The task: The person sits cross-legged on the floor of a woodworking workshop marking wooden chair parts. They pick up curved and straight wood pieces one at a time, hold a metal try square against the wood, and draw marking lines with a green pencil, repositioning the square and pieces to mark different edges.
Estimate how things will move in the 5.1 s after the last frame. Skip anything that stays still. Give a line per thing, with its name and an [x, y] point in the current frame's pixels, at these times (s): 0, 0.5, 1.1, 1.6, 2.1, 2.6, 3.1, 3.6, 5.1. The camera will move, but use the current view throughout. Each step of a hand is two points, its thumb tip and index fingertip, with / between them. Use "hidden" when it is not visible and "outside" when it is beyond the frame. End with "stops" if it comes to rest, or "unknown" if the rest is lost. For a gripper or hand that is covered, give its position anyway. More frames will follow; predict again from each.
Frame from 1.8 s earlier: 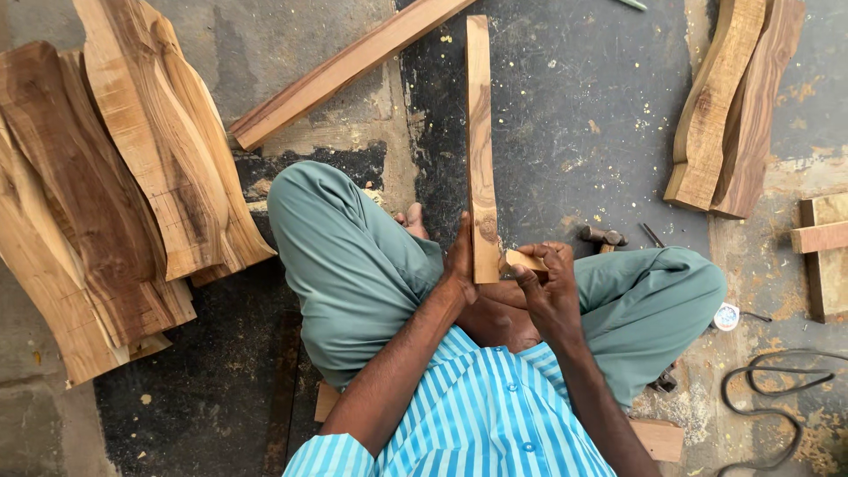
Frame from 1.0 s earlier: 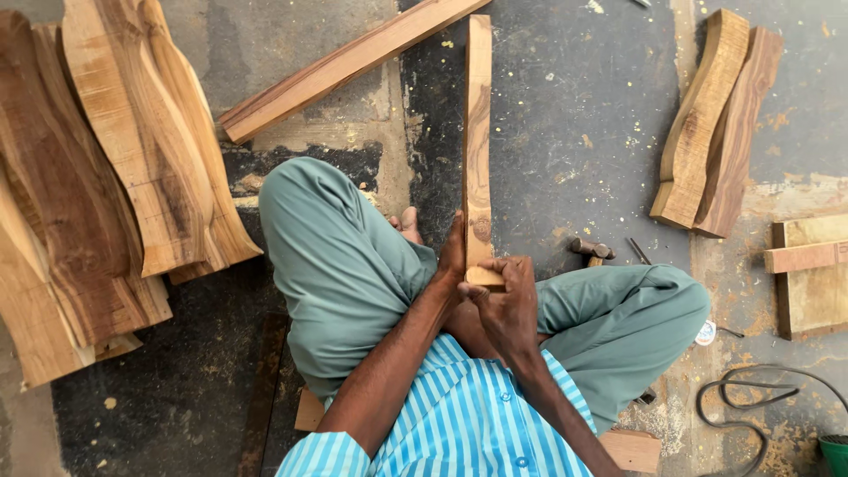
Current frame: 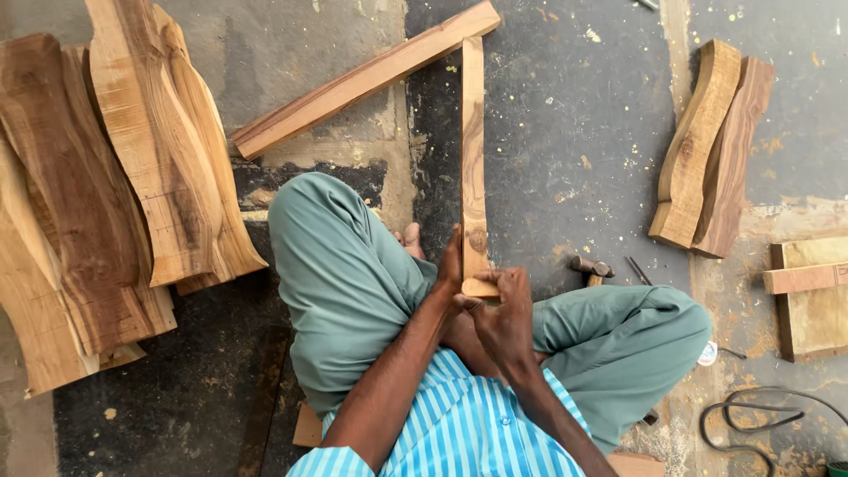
curved wooden chair leg: [473, 164] [471, 163] [490, 171] [493, 177] [498, 178] [501, 196] [492, 199] [463, 194] [455, 217]
small L-shaped wooden marking gauge: [481, 288] [483, 285] [530, 312] [535, 321] [539, 322] [552, 345] [534, 341] [474, 393] [492, 391]
left hand: [457, 216]/[487, 225] [455, 222]/[487, 228] [473, 236]/[491, 242] [477, 244]/[495, 251] [461, 237]/[493, 251] [467, 237]/[492, 253] [467, 237]/[492, 249] [445, 235]/[503, 235] [444, 260]/[495, 257]
right hand: [459, 283]/[482, 261] [462, 273]/[482, 252] [519, 284]/[519, 274] [519, 292]/[519, 280] [522, 293]/[515, 281] [534, 322]/[538, 304] [511, 324]/[529, 302] [464, 356]/[470, 340] [480, 355]/[475, 346]

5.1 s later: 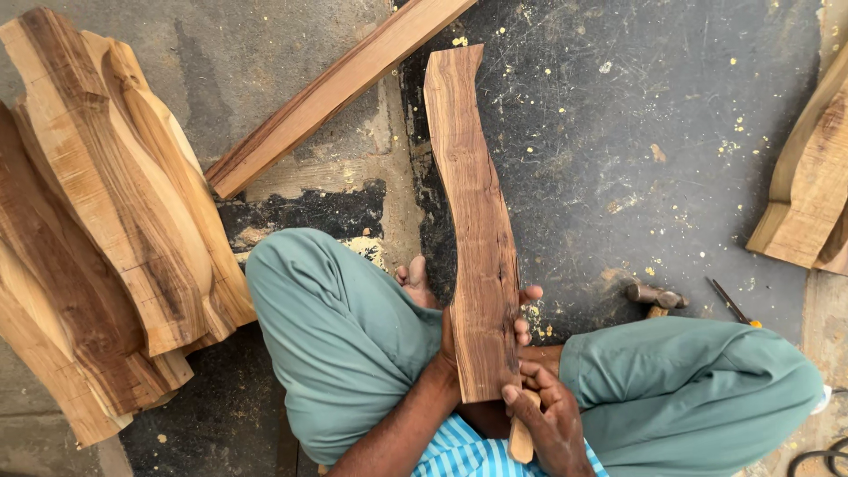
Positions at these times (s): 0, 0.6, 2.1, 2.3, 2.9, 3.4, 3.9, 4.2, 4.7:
curved wooden chair leg: [480, 225] [531, 206] [531, 193] [530, 192] [532, 225] [397, 282] [376, 324] [394, 375] [465, 334]
small L-shaped wooden marking gauge: [522, 429] [567, 416] [559, 401] [558, 399] [604, 465] [616, 396] [616, 392] [641, 413] [586, 276]
left hand: [463, 289]/[527, 282] [512, 282]/[508, 278] [542, 324]/[502, 254] [540, 321]/[516, 281] [527, 226]/[518, 193] [249, 292]/[275, 201] [188, 395]/[227, 317] [159, 419]/[212, 448] [381, 397]/[426, 401]
right hand: [509, 389]/[507, 369] [578, 355]/[542, 358] [558, 344]/[539, 338] [558, 342]/[538, 338] [604, 382]/[597, 339] [602, 300]/[582, 263] [592, 294]/[580, 248] [618, 304]/[609, 253] [559, 202]/[542, 183]

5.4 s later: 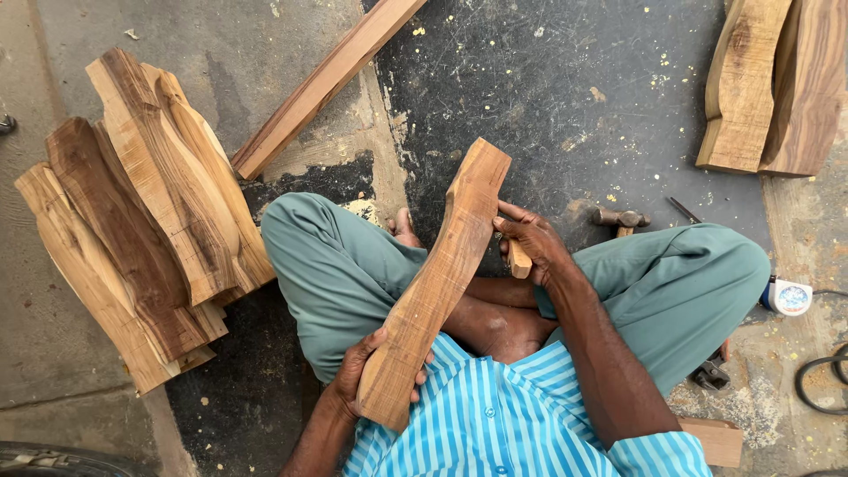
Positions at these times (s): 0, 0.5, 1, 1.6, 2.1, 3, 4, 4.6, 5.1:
curved wooden chair leg: [440, 281] [463, 250] [466, 254] [464, 257] [474, 235] [570, 2] outside [479, 114] [485, 117]
small L-shaped wooden marking gauge: [518, 257] [533, 243] [537, 226] stops
left hand: [381, 329]/[427, 335] [410, 288]/[460, 296] [428, 313]/[412, 331] [510, 223]/[461, 170] [512, 211]/[472, 145] outside [493, 95]/[488, 86] [492, 142]/[477, 80] [494, 162]/[470, 105]
right hand: [495, 221]/[493, 201] [519, 203]/[513, 198] [569, 187]/[567, 179] [636, 171]/[633, 170] [630, 12]/[634, 7] [548, 144]/[581, 116] outside [578, 91]/[574, 97] outside

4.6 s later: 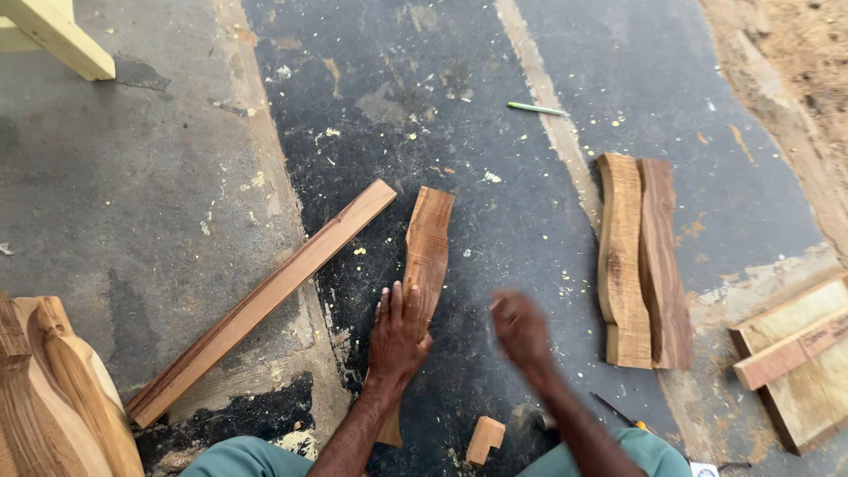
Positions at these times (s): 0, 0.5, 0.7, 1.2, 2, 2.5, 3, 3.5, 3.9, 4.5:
curved wooden chair leg: [412, 307] [418, 311] [412, 312] outside [496, 471] [496, 470] [494, 476] [498, 475] [500, 473] [506, 470]
green pencil: [537, 109] [529, 133] [565, 186] [556, 443] [481, 371] [477, 381] [487, 381] [495, 375] [500, 365] [500, 339]
left hand: [425, 331]/[409, 279] [430, 352]/[404, 302] [429, 334]/[404, 285] outside/[465, 422] outside/[493, 466] outside/[490, 463] stops
right hand: [499, 294]/[495, 295] [540, 134]/[543, 131] [553, 192]/[556, 195] [543, 414]/[528, 394] [475, 359]/[473, 347] [476, 367]/[471, 354] [473, 373]/[472, 365] [485, 367]/[483, 366] [482, 358]/[481, 354] [480, 336]/[478, 336]

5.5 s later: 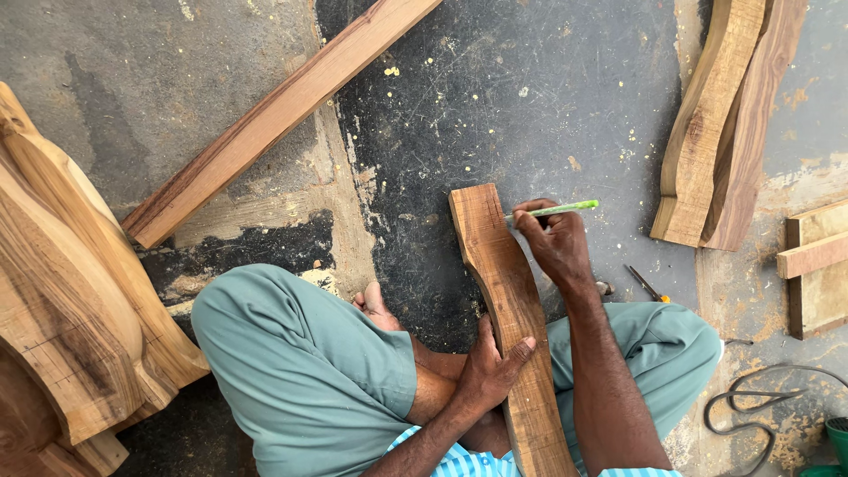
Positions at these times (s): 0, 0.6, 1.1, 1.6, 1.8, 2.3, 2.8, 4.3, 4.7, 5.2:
curved wooden chair leg: [518, 327] [517, 331] [513, 333] [490, 279] [484, 268] [489, 209] [463, 233] [469, 211] stops
small L-shaped wooden marking gauge: hidden hidden hidden [528, 297] [528, 297] [528, 297] [528, 297] [492, 309] [489, 298] [492, 295]
green pencil: [553, 209] [549, 183] [593, 202] [657, 326] [583, 308] [533, 326] [497, 309] [525, 265] stops
left hand: [531, 342]/[499, 313] [527, 343]/[500, 314] [518, 331]/[497, 307] [457, 252]/[487, 249] [469, 241]/[480, 234] [500, 234]/[475, 200] [428, 293]/[462, 281] [451, 279]/[474, 274] stops
right hand: [517, 217]/[513, 220] [510, 195]/[506, 200] [555, 199]/[548, 196] [631, 332]/[615, 307] [563, 331]/[552, 310] [503, 352]/[510, 296] [466, 334]/[461, 306] [480, 309]/[489, 286] [472, 312]/[495, 290] [471, 313]/[497, 287]

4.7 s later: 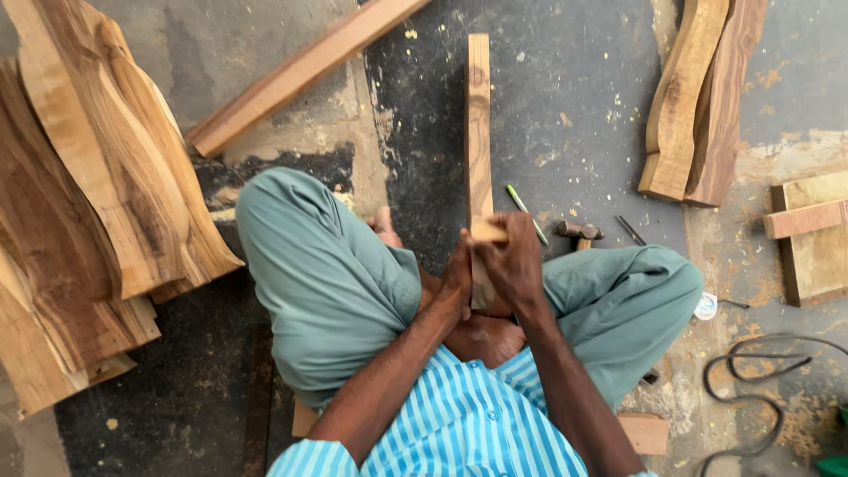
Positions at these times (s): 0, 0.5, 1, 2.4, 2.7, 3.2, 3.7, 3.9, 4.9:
curved wooden chair leg: [480, 172] [478, 173] [483, 195] [488, 264] [489, 254] stops
small L-shaped wooden marking gauge: [488, 231] [490, 224] [538, 220] [484, 111] [484, 106] [485, 125] [487, 155] [490, 157] [482, 134]
left hand: [462, 234]/[486, 246] [459, 230]/[484, 243] [466, 251]/[499, 259] [503, 222]/[459, 178] [503, 232]/[462, 186] [502, 234]/[460, 185] [503, 230]/[458, 181] [501, 234]/[458, 185] [500, 226]/[457, 179]
right hand: [473, 252]/[495, 233] [472, 249]/[496, 227] [534, 178]/[527, 190] [462, 138]/[483, 129] [466, 138]/[486, 133] [463, 154]/[482, 139] [461, 160]/[488, 142] [458, 153]/[481, 138] [459, 149]/[481, 135]

